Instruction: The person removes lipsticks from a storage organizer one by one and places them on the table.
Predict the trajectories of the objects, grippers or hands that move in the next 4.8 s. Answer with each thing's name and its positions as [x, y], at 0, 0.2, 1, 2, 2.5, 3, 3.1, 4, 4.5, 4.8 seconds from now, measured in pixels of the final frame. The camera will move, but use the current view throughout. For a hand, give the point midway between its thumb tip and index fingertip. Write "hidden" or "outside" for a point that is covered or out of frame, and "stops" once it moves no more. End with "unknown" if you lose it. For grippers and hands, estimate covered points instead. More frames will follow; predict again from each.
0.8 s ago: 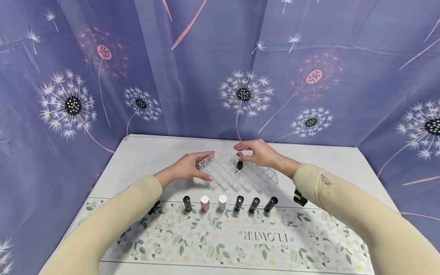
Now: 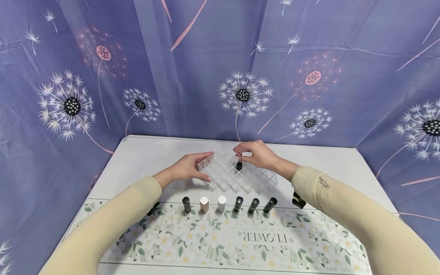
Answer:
pink lipstick with silver cap: [239, 157] [239, 157] [242, 152] [264, 158] [278, 171] [284, 184] [285, 187] [287, 204] stops
right hand: [238, 155] [238, 154] [243, 146] [268, 152] [283, 165] [290, 179] [290, 182] [289, 201] stops

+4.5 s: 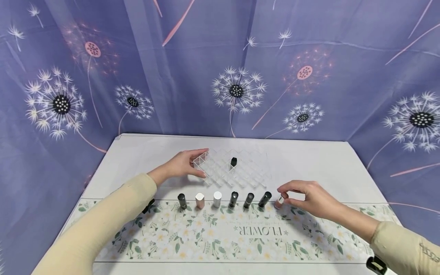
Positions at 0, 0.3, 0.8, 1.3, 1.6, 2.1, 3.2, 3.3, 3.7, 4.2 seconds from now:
right hand: [284, 197] [284, 198] [285, 193] [279, 179] [273, 171] [259, 157] [239, 151] [238, 152] [233, 155] [232, 157]

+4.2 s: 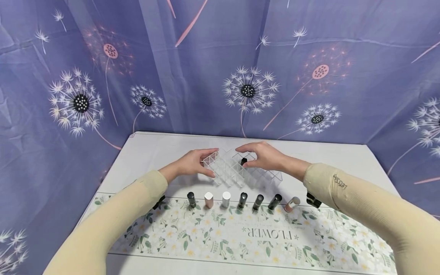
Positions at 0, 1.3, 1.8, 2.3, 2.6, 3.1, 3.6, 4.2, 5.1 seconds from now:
black lipstick: [243, 162] [244, 160] [248, 155] [262, 154] [271, 156] [286, 163] [299, 168] [308, 178] [313, 199]
right hand: [242, 158] [243, 159] [248, 151] [264, 149] [274, 151] [289, 158] [302, 163] [312, 173] [317, 193]

